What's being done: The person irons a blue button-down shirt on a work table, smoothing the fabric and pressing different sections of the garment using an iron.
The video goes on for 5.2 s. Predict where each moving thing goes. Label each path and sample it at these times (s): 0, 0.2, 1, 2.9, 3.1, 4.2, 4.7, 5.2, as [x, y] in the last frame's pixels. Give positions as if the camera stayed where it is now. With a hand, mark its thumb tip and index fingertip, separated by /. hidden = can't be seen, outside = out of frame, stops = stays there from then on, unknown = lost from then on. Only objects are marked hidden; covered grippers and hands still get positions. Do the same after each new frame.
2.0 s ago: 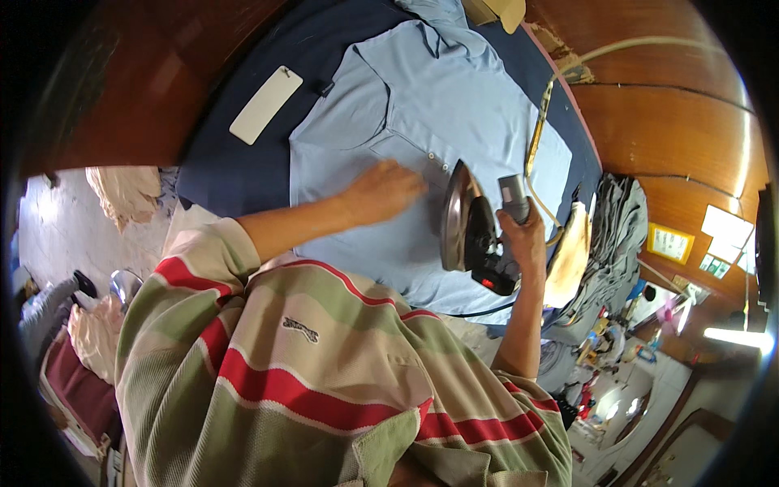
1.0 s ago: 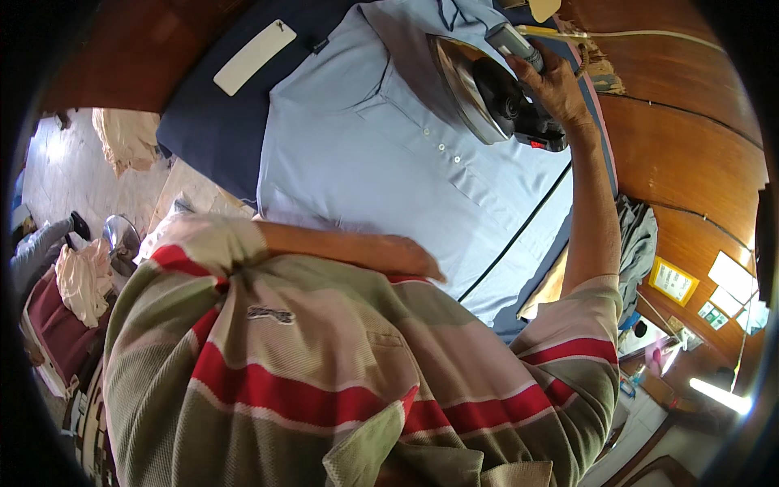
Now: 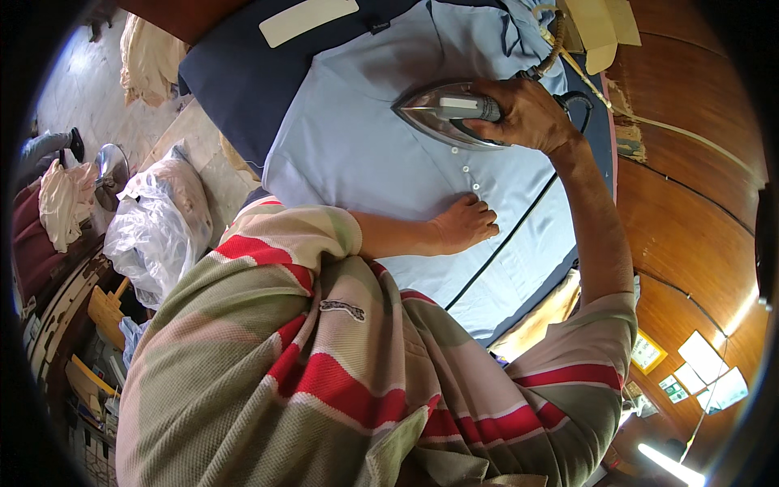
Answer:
steam iron with grey handle: [456, 116] [446, 113] [555, 238] [551, 350] [551, 350] [551, 350] [541, 334] [538, 301]
light blue button shirt: [438, 173] [438, 173] [438, 173] [431, 195] [449, 188] [498, 215] [514, 221] [505, 216]
left hand: [484, 234]/[484, 232] [482, 235]/[485, 231] [457, 154]/[470, 140] outside unknown
right hand: [468, 125]/[470, 91] [456, 126]/[454, 91] [559, 194]/[571, 187] [583, 243]/[582, 245] [586, 252]/[594, 258] [473, 323]/[478, 322] [559, 324]/[564, 329] [545, 289]/[559, 278]

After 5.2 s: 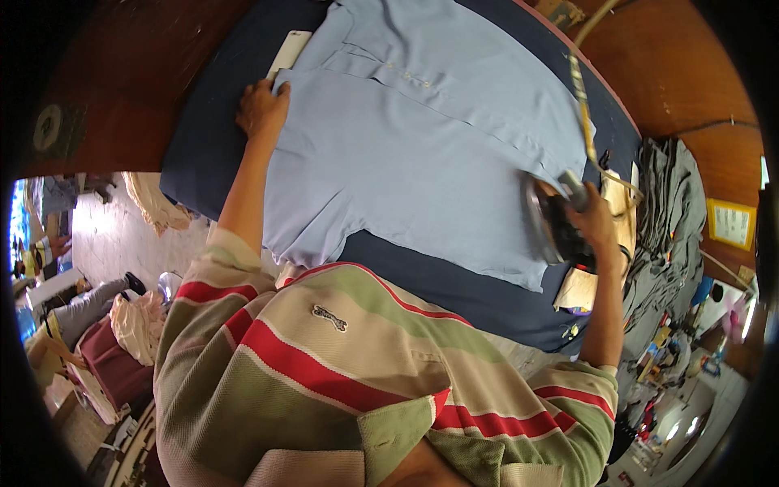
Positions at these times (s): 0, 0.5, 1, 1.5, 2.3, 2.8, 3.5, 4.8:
steam iron with grey handle: [557, 219] [353, 111] [293, 120] [420, 168] [542, 211] [554, 235] [555, 276] [501, 209]
left hand: [281, 86]/[266, 84] [286, 71]/[272, 51] [271, 126]/[265, 127] [286, 41]/[270, 29] [427, 272]/[454, 253] [471, 292]/[500, 276] [472, 312]/[498, 297] [437, 305]/[455, 304]
right hand: [569, 205]/[580, 185] [340, 87]/[369, 64] [272, 102]/[312, 78] [419, 134]/[452, 134] [542, 169]/[555, 171] [557, 196]/[567, 193] [569, 234]/[574, 241] [482, 163]/[499, 154]

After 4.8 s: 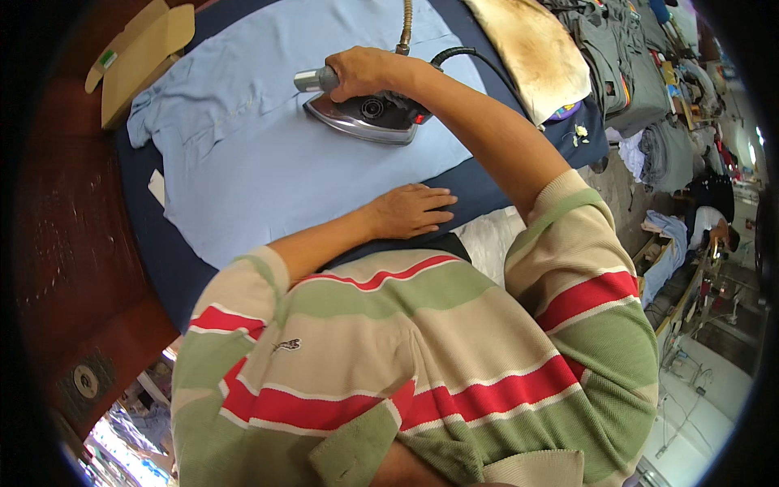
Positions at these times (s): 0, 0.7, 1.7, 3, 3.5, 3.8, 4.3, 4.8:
steam iron with grey handle: [368, 112] [312, 226] [448, 93] [581, 94] hidden hidden hidden hidden
light blue button shirt: [298, 134] [298, 134] [298, 134] [297, 486] [303, 461] [333, 424] [280, 444] [214, 454]
left hand: [433, 227]/[446, 212] [302, 254]/[297, 251] [293, 256]/[290, 255] unknown
right hand: [330, 100]/[342, 78] [297, 221]/[298, 194] [440, 72]/[441, 53] [314, 207]/[296, 196] [267, 370]/[265, 371] [293, 380]/[297, 380] [210, 438]/[206, 437] [146, 454]/[144, 454]

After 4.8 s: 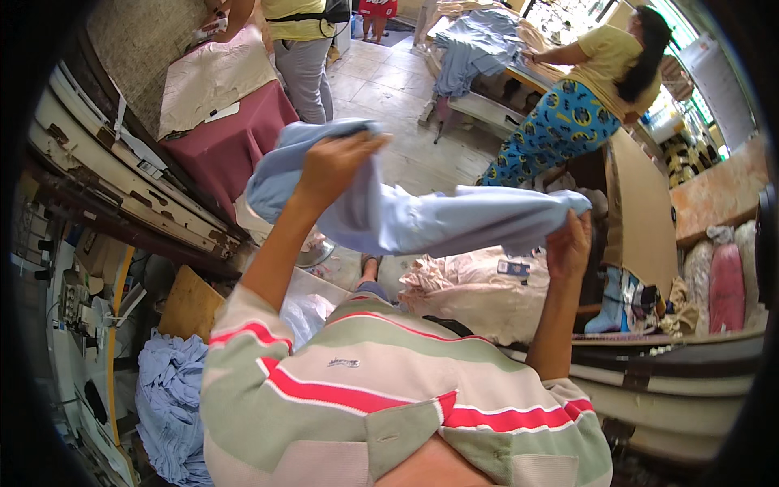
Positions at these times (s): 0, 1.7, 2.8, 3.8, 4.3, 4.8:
light blue button shirt: [408, 219] outside [503, 10] [471, 48] stops
left hand: [358, 150]/[376, 131] outside outside [517, 36]/[519, 37] [502, 35]/[507, 35] [505, 37]/[507, 37]
right hand: [569, 211]/[571, 196] [545, 14]/[559, 13] [477, 7]/[484, 7] [483, 49]/[489, 50] [500, 66]/[505, 68] [498, 69]/[497, 71]

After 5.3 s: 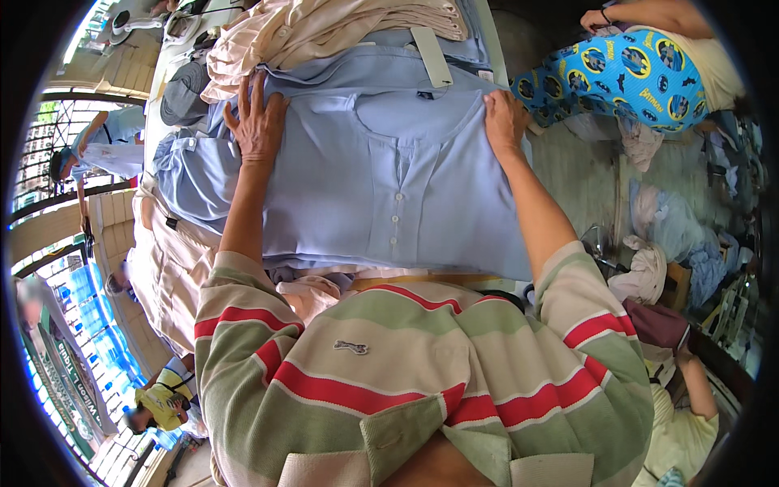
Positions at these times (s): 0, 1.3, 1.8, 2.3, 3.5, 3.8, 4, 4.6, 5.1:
light blue button shirt: [389, 195] [516, 166] [516, 166] hidden hidden hidden hidden hidden hidden
beige plastic stool: hidden [675, 121] [675, 121] [675, 121] [675, 121] [671, 119] [669, 117] [675, 120] [698, 155]
left hand: [285, 102]/[274, 101] [730, 379]/[716, 391] unknown
right hand: [486, 97]/[492, 99] [570, 247]/[570, 243] [596, 275]/[593, 273] [618, 267]/[614, 266] [654, 270]/[651, 269] [673, 256]/[669, 256] [683, 247]/[679, 247] [708, 262]/[705, 265] [703, 298]/[702, 300]

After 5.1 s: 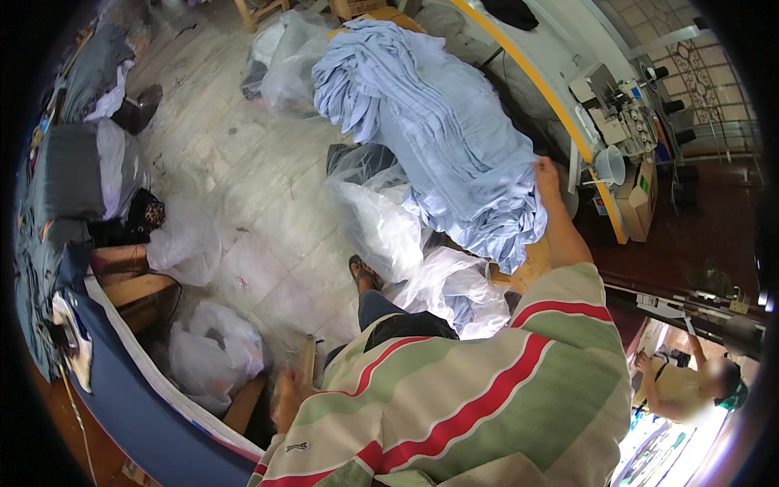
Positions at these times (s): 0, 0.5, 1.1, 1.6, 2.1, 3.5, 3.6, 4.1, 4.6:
beige plastic stool: [290, 365] hidden hidden hidden [266, 459] hidden hidden hidden hidden
wrinkled light blue button shirt: [463, 122] [479, 129] [468, 119] [491, 70] [169, 178] [209, 443] [207, 438] [196, 447] [206, 435]
left hand: [282, 367]/[287, 364] [282, 316]/[280, 312] [270, 343]/[269, 339] [288, 202]/[274, 183] [165, 357]/[149, 346] [207, 471]/[216, 483] [205, 472]/[213, 480] [225, 467]/[229, 464] [194, 449]/[200, 449]
right hand: [532, 163]/[533, 159] [502, 196]/[498, 197] [510, 167]/[508, 165] [435, 7]/outside unknown

